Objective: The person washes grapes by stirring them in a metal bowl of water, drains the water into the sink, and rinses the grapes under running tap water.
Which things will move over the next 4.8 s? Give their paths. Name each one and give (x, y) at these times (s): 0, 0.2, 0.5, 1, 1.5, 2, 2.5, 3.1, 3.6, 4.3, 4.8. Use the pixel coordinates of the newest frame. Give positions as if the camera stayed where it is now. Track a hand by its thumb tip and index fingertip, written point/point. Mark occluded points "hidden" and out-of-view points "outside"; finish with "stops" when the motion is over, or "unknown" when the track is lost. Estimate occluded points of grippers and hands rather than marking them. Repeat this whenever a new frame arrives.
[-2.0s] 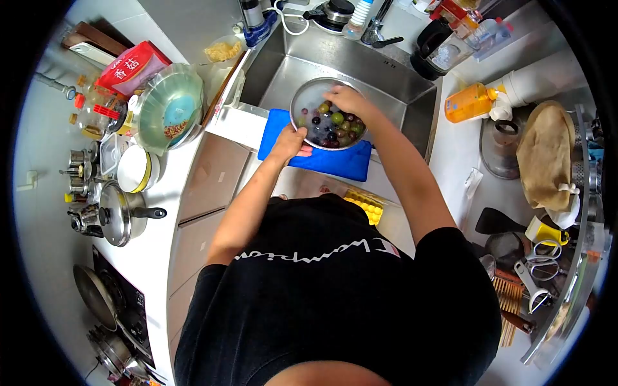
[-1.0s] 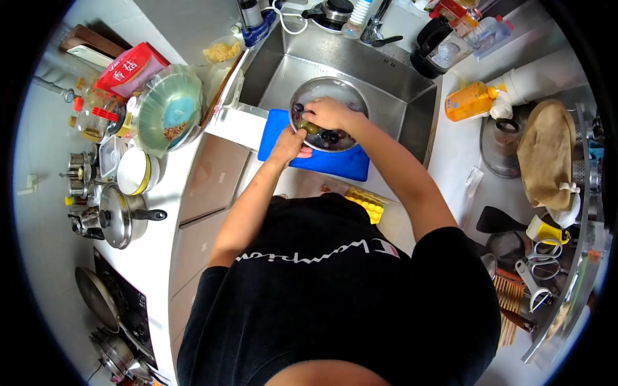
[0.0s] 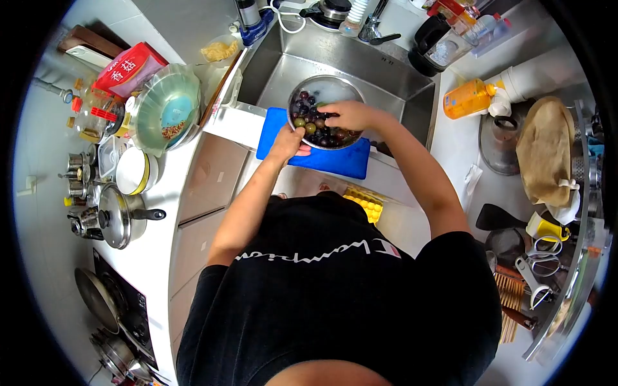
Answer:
round metal bowl: (326, 112) (326, 112) (326, 112) (326, 112) (326, 112) (326, 113) (327, 113) (323, 113) (313, 117) stops
purple and green grapes: (321, 123) (324, 122) (322, 128) (328, 125) (323, 120) (322, 120) (322, 124) (327, 126) (306, 132) (309, 132) (311, 129)
left hand: (304, 127)/(306, 126) (303, 127)/(305, 127) (304, 128)/(306, 128) (304, 128)/(306, 126) (303, 128)/(306, 126) (303, 129)/(306, 127) (303, 128)/(304, 128) (301, 130)/(303, 129) (299, 144)/(296, 134) (280, 122)/(282, 115) (280, 122)/(283, 118)
right hand: (326, 126)/(318, 109) (312, 97)/(315, 85) (311, 112)/(312, 108) (324, 98)/(331, 96) (322, 92)/(323, 95) (325, 99)/(327, 101) (305, 100)/(307, 91) (325, 97)/(329, 85) (306, 129)/(300, 113) (312, 122)/(312, 103) (299, 113)/(304, 101)

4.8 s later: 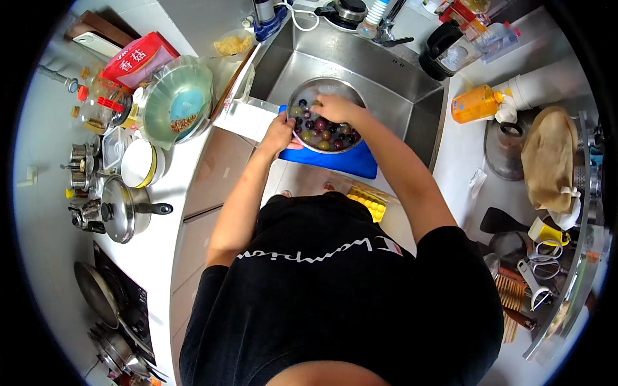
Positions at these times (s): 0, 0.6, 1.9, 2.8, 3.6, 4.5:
right hand: (313, 110)/(317, 99) (299, 119)/(299, 110) (328, 100)/(339, 96) (348, 120)/(345, 114) (336, 109)/(335, 106) (323, 109)/(324, 103)

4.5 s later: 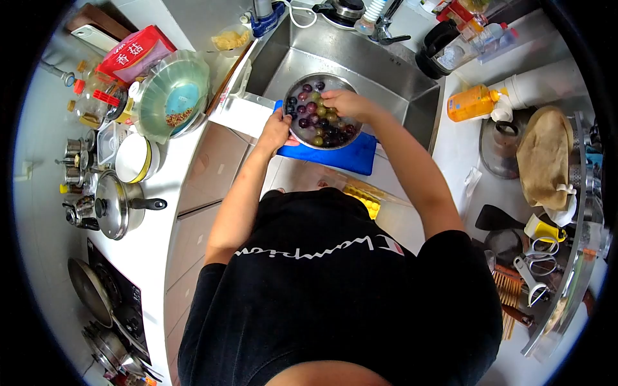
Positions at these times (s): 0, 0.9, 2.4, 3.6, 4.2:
right hand: (319, 104)/(320, 99) (322, 96)/(323, 87) (311, 93)/(319, 86) (315, 107)/(314, 100) (326, 113)/(320, 101)

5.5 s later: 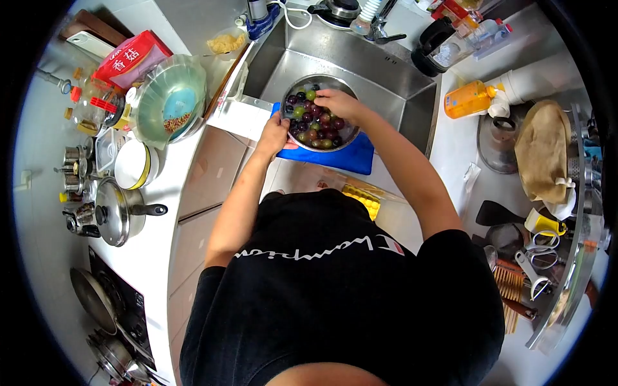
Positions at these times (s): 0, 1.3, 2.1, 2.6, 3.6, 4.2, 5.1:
left hand: (288, 119)/(291, 113) (296, 124)/(294, 114) stops
right hand: (315, 98)/(314, 96) (322, 95)/(326, 90) (295, 97)/(297, 87) (322, 112)/(321, 95) (293, 100)/(295, 91) (317, 89)/(325, 85) (298, 118)/(297, 101)

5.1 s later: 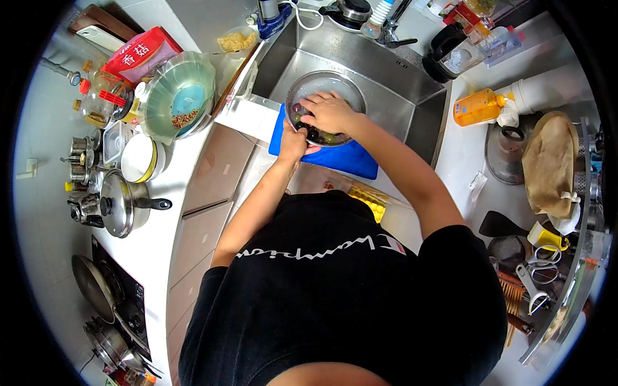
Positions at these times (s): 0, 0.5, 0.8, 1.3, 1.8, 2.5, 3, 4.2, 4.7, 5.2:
purple and green grapes: (320, 129) (323, 123) (317, 122) (324, 127) (328, 120) (324, 119) (325, 124) (325, 127) (328, 118) (323, 120)
right hand: (305, 119)/(305, 102) (308, 94)/(313, 87) (325, 119)/(314, 107) (303, 107)/(310, 95) (323, 95)/(330, 88) (316, 93)/(309, 83) (328, 106)/(322, 98) (307, 113)/(308, 105) (318, 90)/(327, 89) (322, 115)/(315, 106)

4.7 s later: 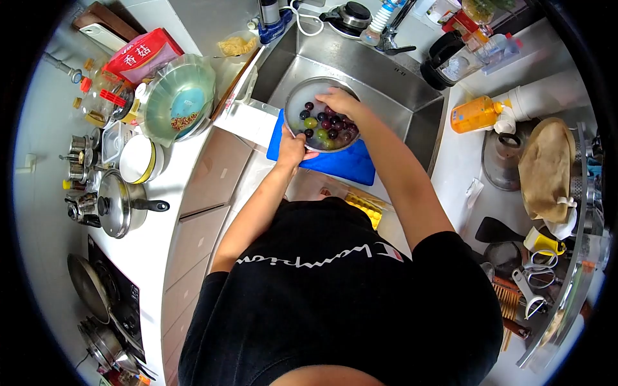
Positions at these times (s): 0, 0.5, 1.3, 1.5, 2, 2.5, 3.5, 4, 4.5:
left hand: (304, 136)/(294, 119) (303, 136)/(296, 120) (304, 135)/(299, 120) (304, 136)/(298, 121) (304, 136)/(295, 119) (292, 126)/(290, 124) stops
right hand: (317, 96)/(326, 95) (320, 122)/(313, 112) (318, 97)/(320, 89) (305, 107)/(310, 100) (356, 102)/(360, 89) (352, 103)/(348, 96) (323, 134)/(313, 122) (305, 118)/(309, 101) (307, 100)/(306, 92)

